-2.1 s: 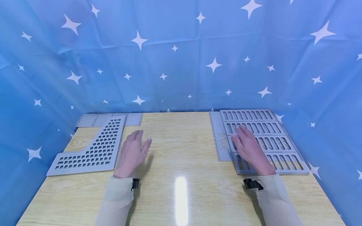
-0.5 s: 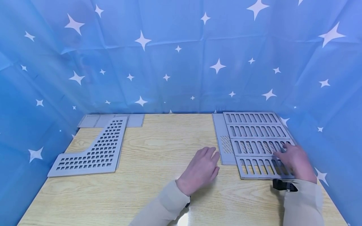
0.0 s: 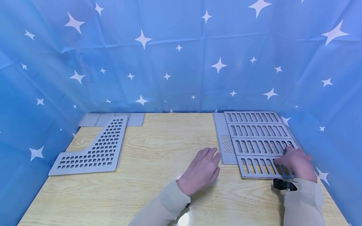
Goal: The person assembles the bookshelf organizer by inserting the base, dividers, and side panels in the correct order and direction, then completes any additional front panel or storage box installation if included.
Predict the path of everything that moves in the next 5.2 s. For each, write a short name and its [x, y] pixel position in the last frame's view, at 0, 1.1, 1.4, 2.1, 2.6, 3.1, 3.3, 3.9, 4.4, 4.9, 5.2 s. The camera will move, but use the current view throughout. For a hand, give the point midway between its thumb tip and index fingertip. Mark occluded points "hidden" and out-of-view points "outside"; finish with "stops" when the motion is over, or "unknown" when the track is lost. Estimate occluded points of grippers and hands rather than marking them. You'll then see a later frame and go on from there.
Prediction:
gray slotted base panel: [265, 141] [256, 136] [246, 135] [217, 140] [202, 144] [194, 149] [191, 148] [187, 146] [189, 147] stops
left hand: [222, 163] [208, 148] [200, 143] [182, 136] [169, 136] [165, 137] [165, 138] [164, 148] [168, 151] stops
right hand: [287, 160] [281, 150] [271, 149] [241, 151] [224, 156] [215, 167] [213, 167] [214, 161] [218, 164] [219, 162] [219, 158]

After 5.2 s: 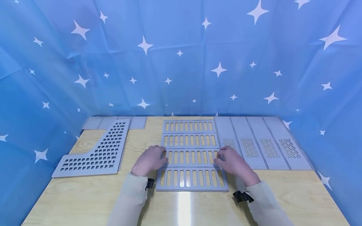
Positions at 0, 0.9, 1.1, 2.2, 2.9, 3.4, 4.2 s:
gray L-shaped perforated divider: [107, 153] [107, 153] [105, 152] [105, 144] [116, 136] [118, 134] [124, 131]
left hand: [170, 155] [128, 141] [121, 141] [109, 133] [120, 125] [121, 121] [126, 122]
right hand: [219, 161] [219, 159] [219, 156] [217, 153] stops

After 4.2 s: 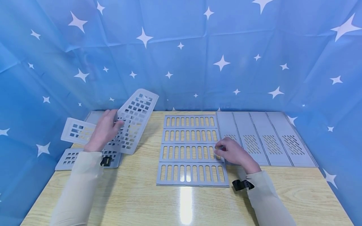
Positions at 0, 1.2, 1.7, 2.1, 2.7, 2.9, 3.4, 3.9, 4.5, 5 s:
gray slotted base panel: [191, 146] [192, 147] [190, 152] [188, 156] [189, 156] [189, 157] [190, 156] [190, 157] [187, 156] [192, 155]
gray L-shaped perforated divider: [123, 126] [144, 114] [151, 108] [148, 106] stops
left hand: [126, 117] [145, 109] [151, 105] [149, 101] stops
right hand: [219, 149] [217, 153] [217, 160] [219, 164] [219, 163] [218, 157] [215, 136] [217, 130] [218, 131] [222, 130]

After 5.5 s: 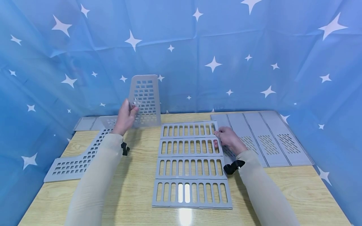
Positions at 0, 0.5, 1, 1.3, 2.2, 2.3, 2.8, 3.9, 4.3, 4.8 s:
gray L-shaped perforated divider: [141, 109] [141, 107] [141, 106] [142, 105] [144, 106] [144, 106] [142, 104] [144, 102] stops

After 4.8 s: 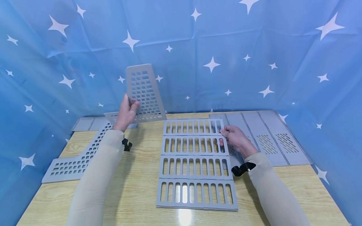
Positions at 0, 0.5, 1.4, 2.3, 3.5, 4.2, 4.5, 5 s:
gray slotted base panel: [195, 159] [196, 160] [196, 160] [195, 159] [180, 163] [188, 162] [190, 162] [190, 160]
gray L-shaped perforated divider: [143, 102] [138, 102] [136, 99] [139, 101] [190, 109] [193, 108] [195, 108] [197, 109]
left hand: [141, 99] [136, 100] [136, 98] [138, 99] [189, 106] [168, 121] [167, 121] [166, 118]
right hand: [224, 132] [225, 133] [225, 132] [225, 131] [211, 137] [217, 134] [218, 137] [217, 139]

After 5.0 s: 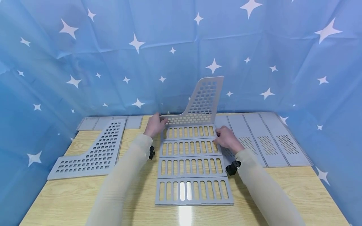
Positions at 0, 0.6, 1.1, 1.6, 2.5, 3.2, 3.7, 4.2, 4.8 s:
gray slotted base panel: [191, 159] [189, 153] [189, 153] [191, 149] stops
gray L-shaped perforated divider: [199, 109] [199, 102] stops
gray L-shaped perforated divider: [104, 154] [104, 154] [102, 154] [99, 150] [138, 114] [143, 117] [143, 116] [149, 115] [148, 116]
left hand: [169, 117] [152, 121] [108, 145] [103, 140] [137, 108] [141, 110] [142, 111] [153, 111] [150, 120]
right hand: [219, 139] [221, 143] [222, 153] [225, 150] [224, 151] [224, 151] [222, 148] [222, 149] [222, 145]

